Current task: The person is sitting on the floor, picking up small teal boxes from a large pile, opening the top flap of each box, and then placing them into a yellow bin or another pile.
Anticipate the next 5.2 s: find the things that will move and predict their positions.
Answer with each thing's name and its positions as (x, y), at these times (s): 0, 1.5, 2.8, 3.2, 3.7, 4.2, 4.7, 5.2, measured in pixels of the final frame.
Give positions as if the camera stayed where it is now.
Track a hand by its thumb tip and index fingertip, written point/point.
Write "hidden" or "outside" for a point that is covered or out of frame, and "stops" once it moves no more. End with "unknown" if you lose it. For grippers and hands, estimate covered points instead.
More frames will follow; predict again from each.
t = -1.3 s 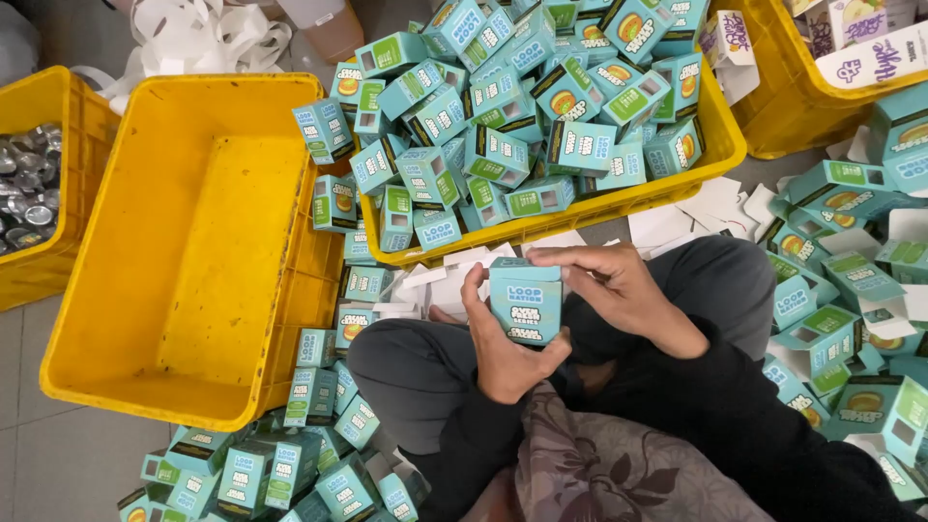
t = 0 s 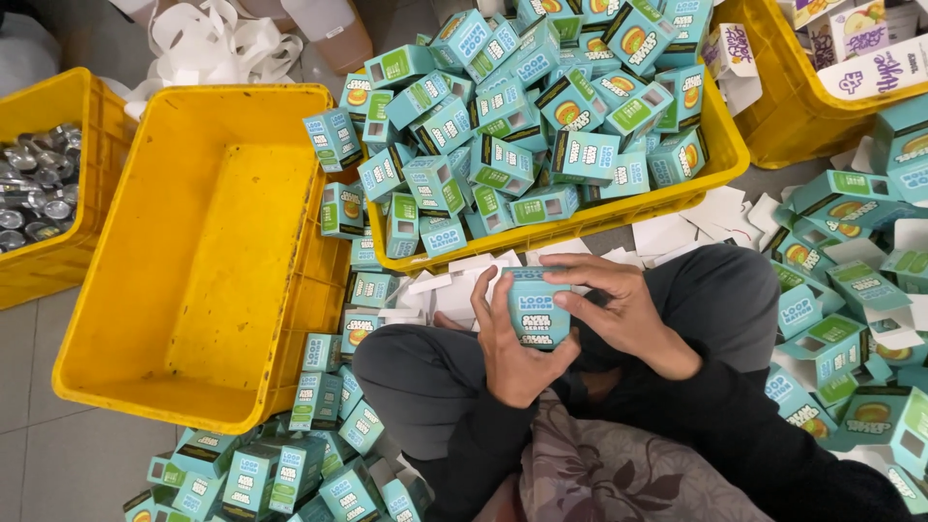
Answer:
teal printed carton: (535, 307) (534, 299) (553, 301) (541, 296) (554, 302) (653, 206) (694, 143) (702, 149)
left hand: (574, 325)/(509, 265) (571, 319)/(490, 260) (569, 328)/(529, 256) (565, 325)/(506, 250) (574, 332)/(527, 257) (569, 326)/(500, 268) (521, 309)/(506, 284) (511, 308)/(498, 287)
right hand: (554, 295)/(547, 274) (552, 295)/(552, 263) (543, 283)/(527, 261) (543, 274)/(525, 254) (551, 289)/(531, 270) (668, 205)/(675, 168) (668, 163)/(706, 117) (844, 210)/(854, 144)

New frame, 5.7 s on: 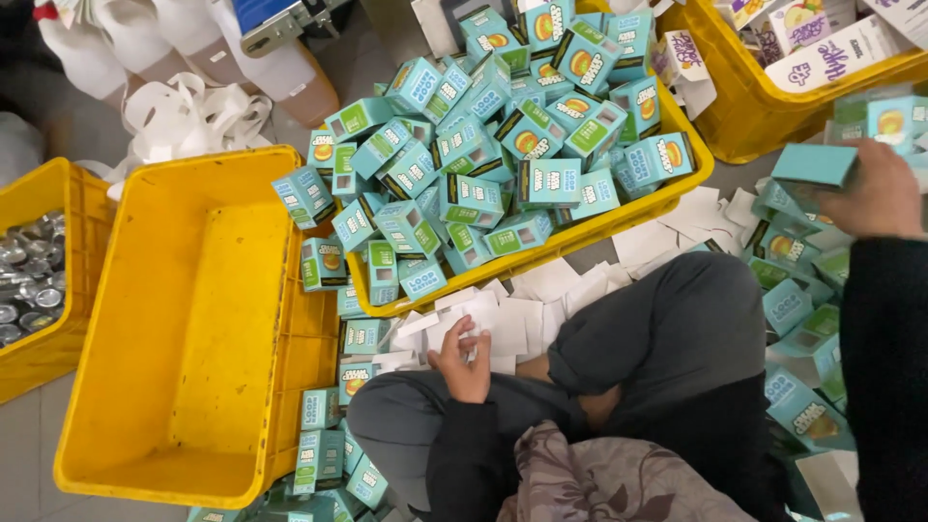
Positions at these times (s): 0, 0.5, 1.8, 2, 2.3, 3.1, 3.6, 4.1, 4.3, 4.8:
teal printed carton: (815, 174) (499, 316) (452, 332) (461, 337) (466, 342) (464, 310) (457, 321) stops
white card insert: hidden hidden (506, 276) (495, 283) (492, 300) (521, 239) (472, 299) hidden hidden hidden
left hand: (487, 337)/(471, 318) (506, 338)/(487, 308) (438, 341)/(445, 318) (444, 346)/(457, 327) (450, 351)/(461, 332) (482, 332)/(447, 297) (484, 331)/(453, 301) (474, 321)/(443, 305) stops
right hand: (814, 195)/(848, 154) (532, 338)/(526, 333) (522, 275)/(520, 248) (506, 281)/(496, 254) (501, 284)/(479, 290) (528, 261)/(524, 222) (499, 310)/(463, 296) (473, 304)/(449, 308) (467, 312)/(446, 315) (459, 321)/(449, 330)

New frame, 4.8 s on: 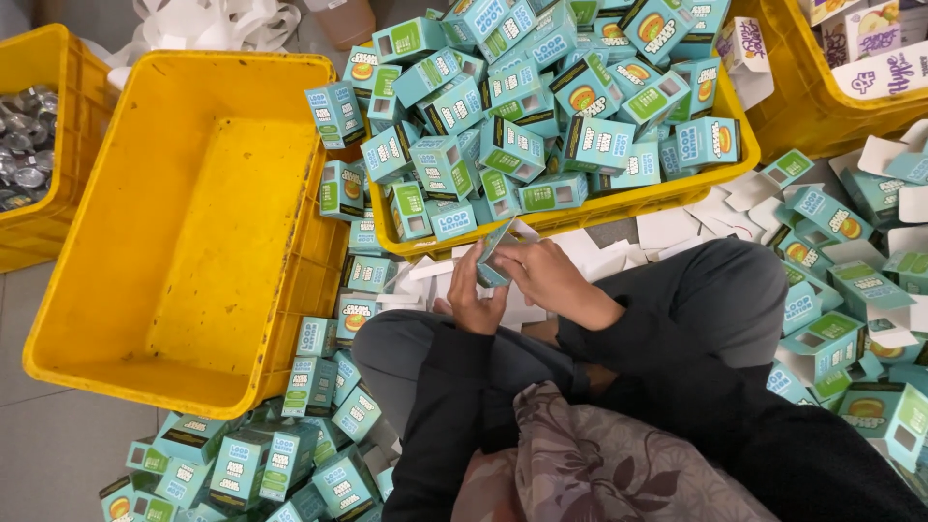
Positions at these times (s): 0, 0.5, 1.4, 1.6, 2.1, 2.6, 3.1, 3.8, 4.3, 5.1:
teal printed carton: (494, 262) (515, 276) (555, 343) (549, 341) (538, 321) (531, 307) (535, 304) (525, 301) (515, 292) (530, 291)
left hand: (505, 269)/(480, 245) (525, 302)/(460, 260) (554, 352)/(529, 307) (548, 350)/(524, 303) (528, 329)/(505, 280) (580, 340)/(487, 262) (557, 323)/(501, 258) (557, 318)/(490, 252) (552, 309)/(469, 250) (560, 294)/(509, 255)
right hand: (504, 260)/(490, 269) (570, 271)/(567, 230) (574, 322)/(566, 316) (572, 335)/(567, 302) (561, 308)/(556, 285) (551, 327)/(556, 295) (545, 290)/(536, 265) (542, 294)/(517, 268) (536, 295)/(525, 258) (541, 279)/(529, 258)

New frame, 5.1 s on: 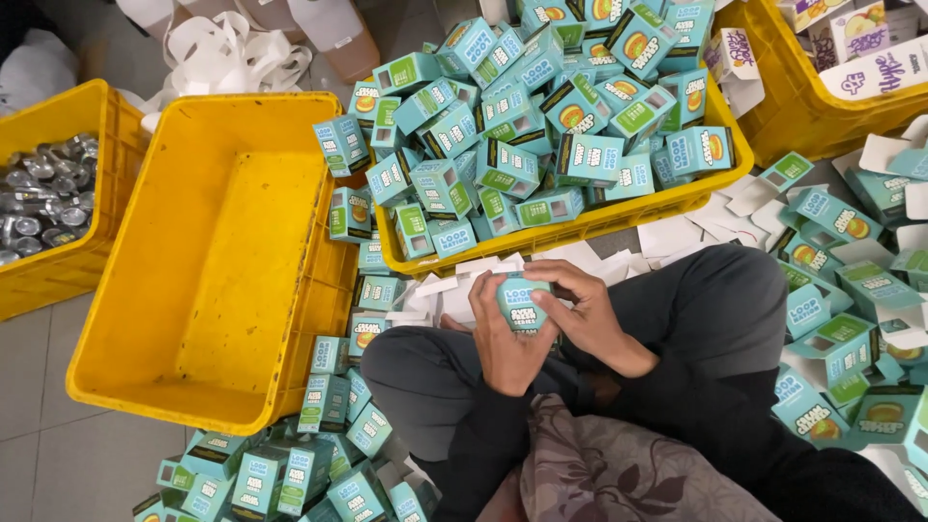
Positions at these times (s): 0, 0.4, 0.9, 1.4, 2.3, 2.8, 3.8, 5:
teal printed carton: (523, 303) (522, 298) (597, 247) (644, 57) hidden hidden hidden hidden
teal printed carton: (784, 171) (784, 171) (784, 171) (784, 171) (806, 169) (783, 158) (404, 272) (446, 262)
white card insert: hidden hidden hidden hidden hidden hidden (521, 303) (608, 312)
left hand: (553, 305)/(502, 269) (552, 304)/(505, 273) (525, 325)/(475, 283) (438, 296)/(420, 279) (448, 296)/(428, 279) (516, 299)/(493, 267) (436, 283)/(411, 273) (466, 296)/(437, 263)
right hand: (534, 291)/(522, 271) (534, 288)/(524, 274) (619, 238)/(606, 216) (678, 55)/(654, 63) (781, 189)/(790, 181) (822, 151)/(820, 165) (531, 332)/(516, 285) (622, 322)/(606, 299)

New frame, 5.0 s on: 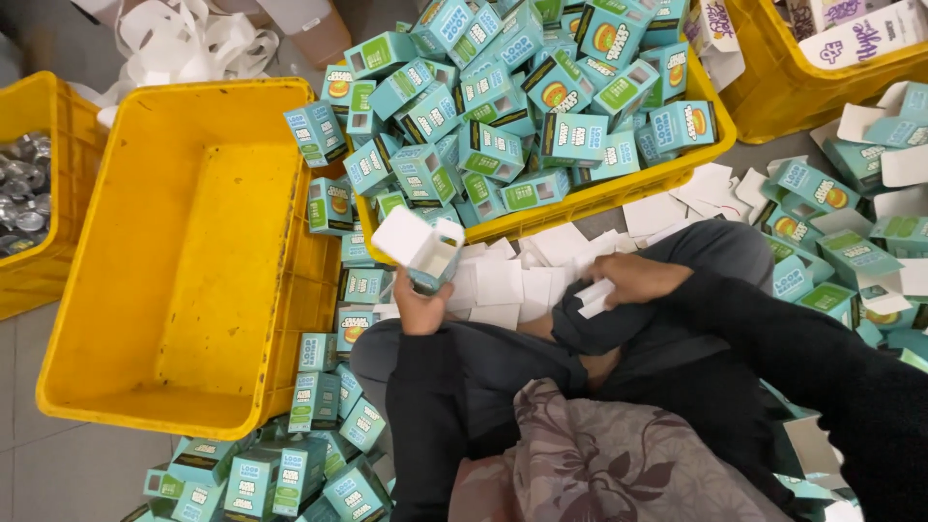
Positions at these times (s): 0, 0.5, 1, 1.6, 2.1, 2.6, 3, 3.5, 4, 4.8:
teal printed carton: (429, 255) (476, 261) (480, 263) (472, 263) (472, 262) (488, 270) (521, 300) (526, 310) (523, 296) (524, 295)
white card insert: (594, 297) (557, 252) (497, 267) hidden hidden hidden hidden hidden hidden hidden
left hand: (452, 289)/(420, 257) (477, 288)/(454, 250) (493, 287)/(473, 253) (490, 280)/(470, 253) (483, 280)/(459, 249) (505, 294)/(447, 261) (542, 331)/(475, 277) (536, 329)/(452, 287) (557, 316)/(451, 269) (556, 317)/(453, 269)
right hand: (608, 306)/(591, 284) (575, 266)/(557, 238) (514, 277)/(487, 257) (491, 262)/(470, 270) (480, 263)/(473, 259) (517, 257)/(517, 233) (537, 301)/(527, 256) (541, 312)/(562, 284) (537, 309)/(536, 280) (535, 277)/(527, 264)

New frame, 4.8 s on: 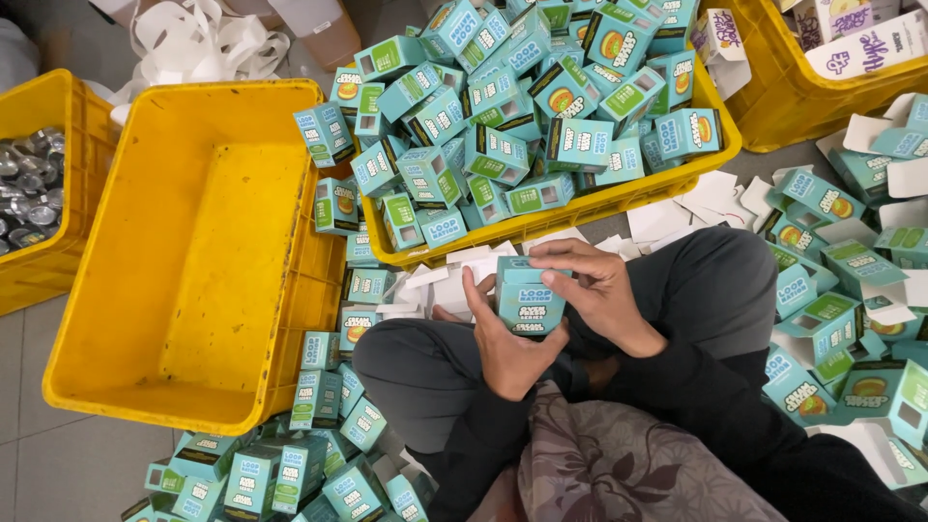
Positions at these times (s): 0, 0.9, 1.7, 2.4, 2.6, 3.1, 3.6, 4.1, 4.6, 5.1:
teal printed carton: (531, 294) (528, 299) (528, 300) (533, 92) (528, 124) stops
teal printed carton: hidden hidden hidden hidden hidden hidden (796, 265) (821, 211) (610, 201) (534, 290)
left hand: (562, 317)/(460, 267) (564, 313)/(461, 265) (559, 320)/(512, 271) (404, 276)/(382, 261) (411, 278)/(386, 263) (418, 290)/(394, 270) (424, 290)/(399, 270) (425, 286)/(401, 266) (559, 296)/(523, 245) (543, 312)/(517, 258)
right hand: (542, 277)/(534, 264) (531, 291)/(521, 268) (528, 305)/(525, 248) (557, 96)/(618, 71) (583, 184)/(599, 159) (802, 224)/(834, 186) (757, 243)/(785, 240) (810, 241)/(864, 189) (653, 168)/(633, 190) (540, 247)/(547, 276)

